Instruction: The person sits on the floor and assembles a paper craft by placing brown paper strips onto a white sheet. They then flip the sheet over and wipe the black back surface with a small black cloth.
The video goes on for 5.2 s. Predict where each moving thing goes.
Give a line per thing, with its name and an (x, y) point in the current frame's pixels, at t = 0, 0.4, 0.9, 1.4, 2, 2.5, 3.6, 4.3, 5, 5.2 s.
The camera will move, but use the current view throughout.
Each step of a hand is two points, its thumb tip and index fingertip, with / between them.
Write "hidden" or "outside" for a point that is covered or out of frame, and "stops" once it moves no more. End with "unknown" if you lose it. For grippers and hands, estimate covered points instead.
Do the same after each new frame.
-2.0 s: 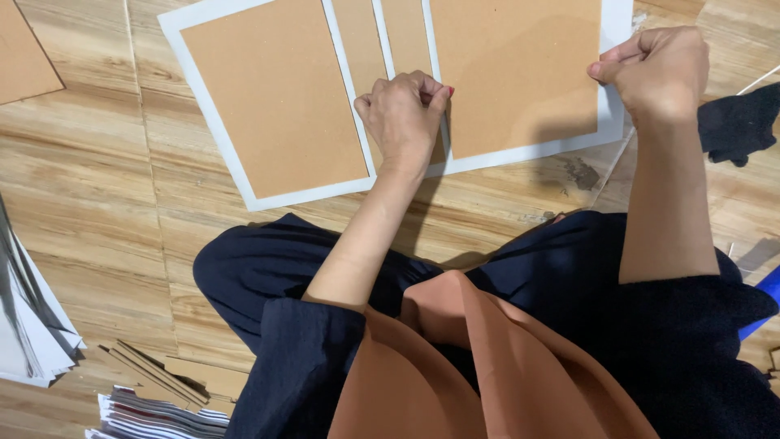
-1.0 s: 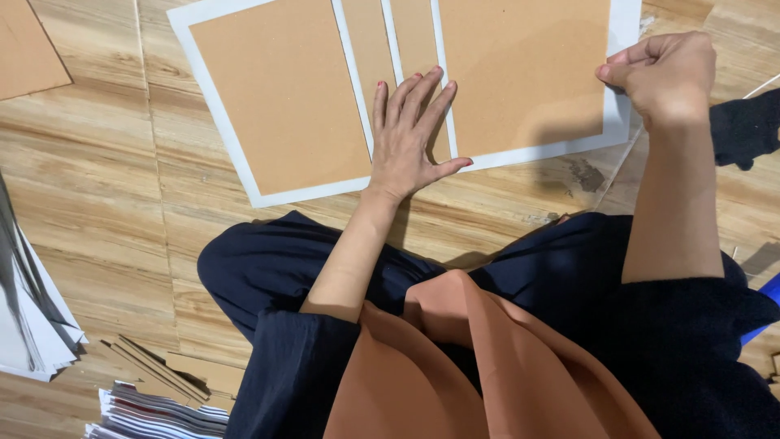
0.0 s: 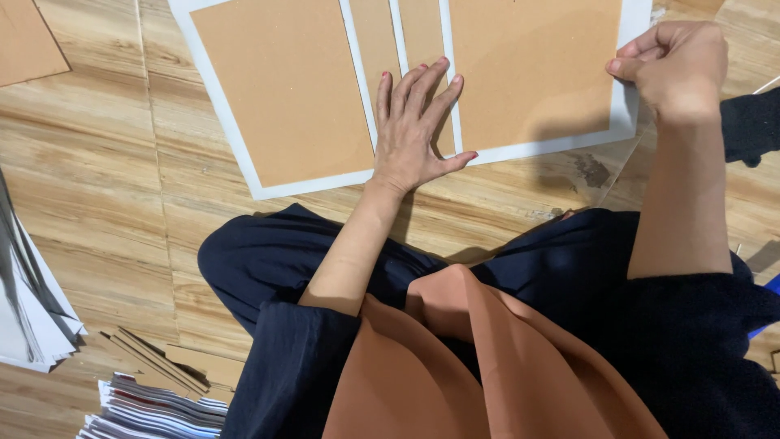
left hand: (481, 152)/(460, 80) (482, 152)/(462, 79) (477, 149)/(459, 78) (478, 150)/(460, 79) (475, 97)/outside (476, 100)/(466, 8) (376, 145)/(337, 58) stops
right hand: (608, 65)/(623, 60) (610, 61)/(623, 57) (609, 64)/(623, 61) (610, 63)/(623, 59) (611, 65)/(623, 65) (612, 65)/(628, 60) (504, 123)/(506, 40) stops

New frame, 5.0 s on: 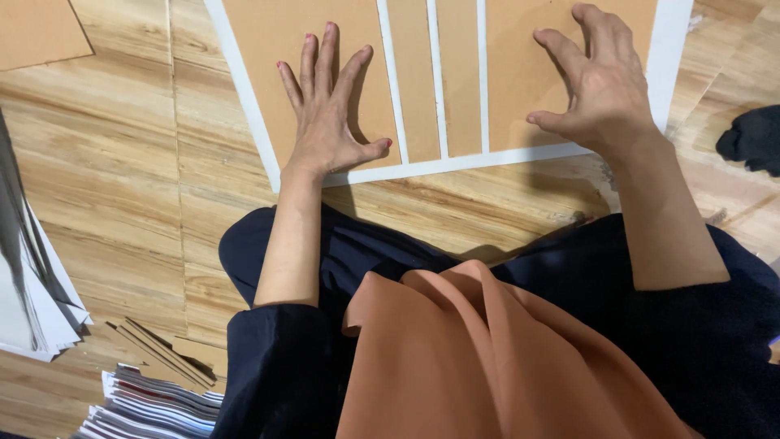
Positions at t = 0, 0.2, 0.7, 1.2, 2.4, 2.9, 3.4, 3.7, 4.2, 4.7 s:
left hand: (399, 141)/(371, 50) (396, 142)/(370, 49) (372, 124)/(351, 61) (162, 171)/(167, 184) (206, 110)/(202, 122) (182, 98)/(196, 102) (184, 96)/(201, 106) (210, 93)/(203, 104) (260, 100)/(261, 117) (509, 146)/(498, 93)
right hand: (530, 121)/(541, 36) (529, 120)/(541, 35) (544, 101)/(563, 23) outside outside outside (771, 21)/(747, 37) (744, 26)/(720, 42) (728, 49)/(732, 48) (673, 91)/(662, 95)

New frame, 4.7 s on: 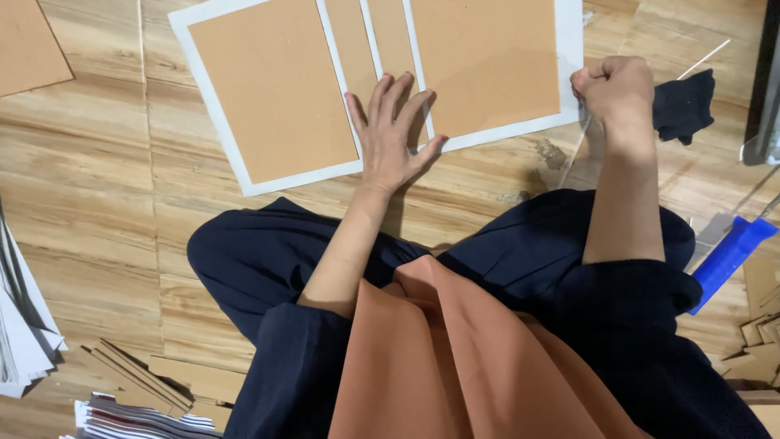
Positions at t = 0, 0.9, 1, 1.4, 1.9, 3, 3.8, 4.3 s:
large brown cardboard panel: (486, 51) (486, 51) (486, 51) (486, 51) (486, 51) (486, 51) (490, 37) (492, 36)
left hand: (445, 136)/(431, 91) (430, 148)/(467, 133) (447, 155)/(476, 140) (487, 182)/(492, 141) (482, 176)/(488, 137) (423, 70)/(413, 5) (420, 68)/outside (422, 68)/outside
right hand: (582, 81)/(573, 85) (550, 128)/(574, 85) (549, 127)/(577, 81) (555, 128)/(583, 81) (544, 125)/(570, 81) (472, 76)/(486, 5) (502, 54)/outside (532, 32)/outside

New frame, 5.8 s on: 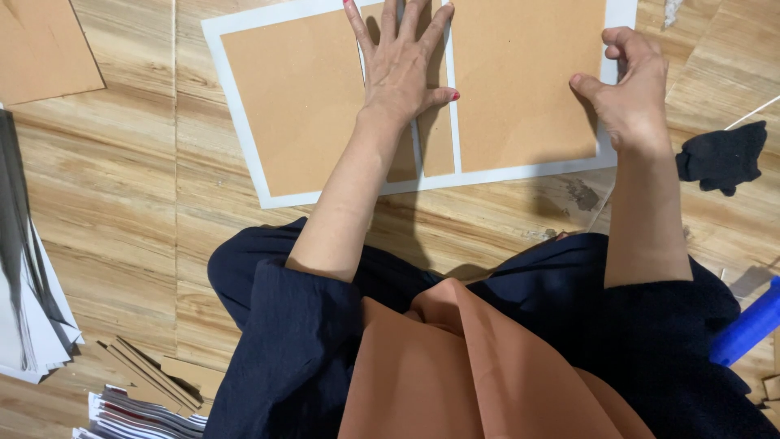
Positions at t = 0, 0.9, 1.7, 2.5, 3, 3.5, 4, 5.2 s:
large brown cardboard panel: (529, 71) (527, 59) (498, 64) stops
left hand: (456, 96)/(448, 8) (299, 122)/(263, 56) (282, 104)/(253, 48) (316, 92)/(309, 62) (318, 86)/(307, 55) (310, 79)/(301, 71) (310, 78)/(294, 51) (331, 97)/(297, 48)
right hand: (574, 80)/(602, 35) (576, 100)/(621, 26) (546, 123)/(578, 34) (486, 122)/(495, 59) (498, 136)/(490, 62) (485, 130)/(489, 78) (482, 105)/(488, 56) (480, 97)/(516, 39)

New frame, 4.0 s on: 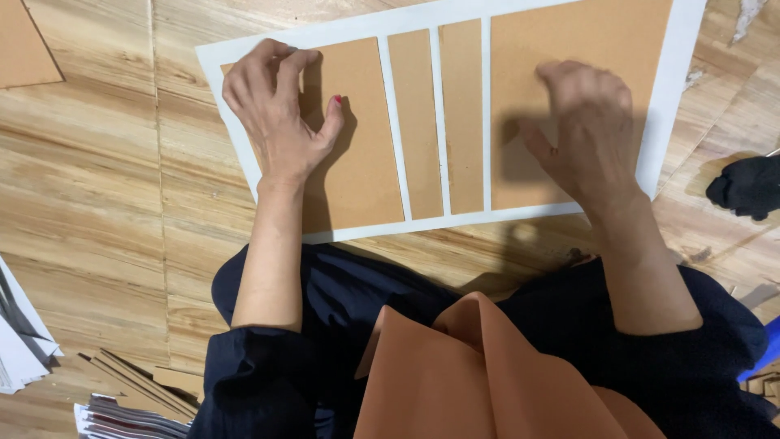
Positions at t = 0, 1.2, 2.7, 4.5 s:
white sheet with black back: (442, 118) (442, 118) (503, 240) (489, 110)
large brown cardboard panel: (573, 104) (573, 104) (657, 145) hidden
small black cloth: (745, 185) (745, 185) (745, 185) (731, 134)
left hand: (337, 95)/(315, 59) (354, 109)/(314, 48) (580, 274)/(687, 269) (399, 154)/(374, 83)
right hand: (528, 126)/(544, 72) (526, 116)/(575, 52) (676, 240)/(606, 208) (712, 124)/(739, 88)

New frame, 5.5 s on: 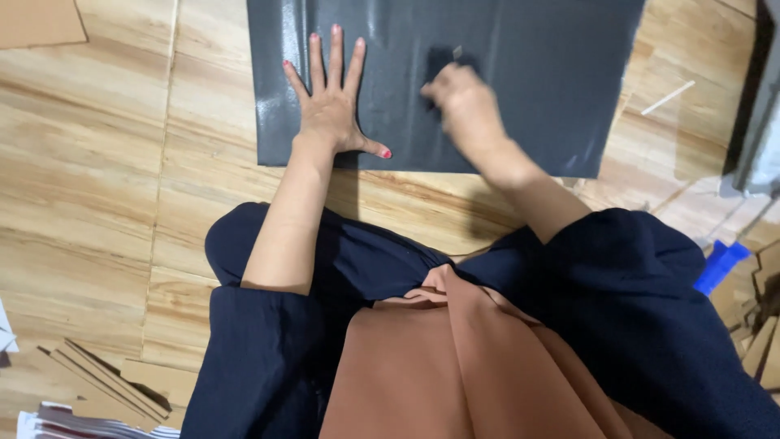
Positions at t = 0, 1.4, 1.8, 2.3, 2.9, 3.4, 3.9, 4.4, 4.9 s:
small black cloth: (448, 66) (417, 1) (404, 99) (337, 6) (323, 71) outside (298, 100) (273, 29) (334, 134)
left hand: (389, 158)/(361, 41) (362, 144)/(368, 52) (363, 145)/(362, 53) (368, 152)/(320, 58) (309, 164)/(274, 62) (295, 163)/(273, 67) (292, 160)/(255, 59) (255, 130)/(254, 58) (254, 99)/(256, 55)
right hand: (446, 102)/(426, 90) (417, 27)/(409, 28) (398, 121)/(390, 123) (352, 37)/(332, 32) (319, 99)/(308, 93) (311, 15)/(290, 13) (315, 122)/(290, 122) (284, 15)/(270, 18) (340, 164)/(319, 157)

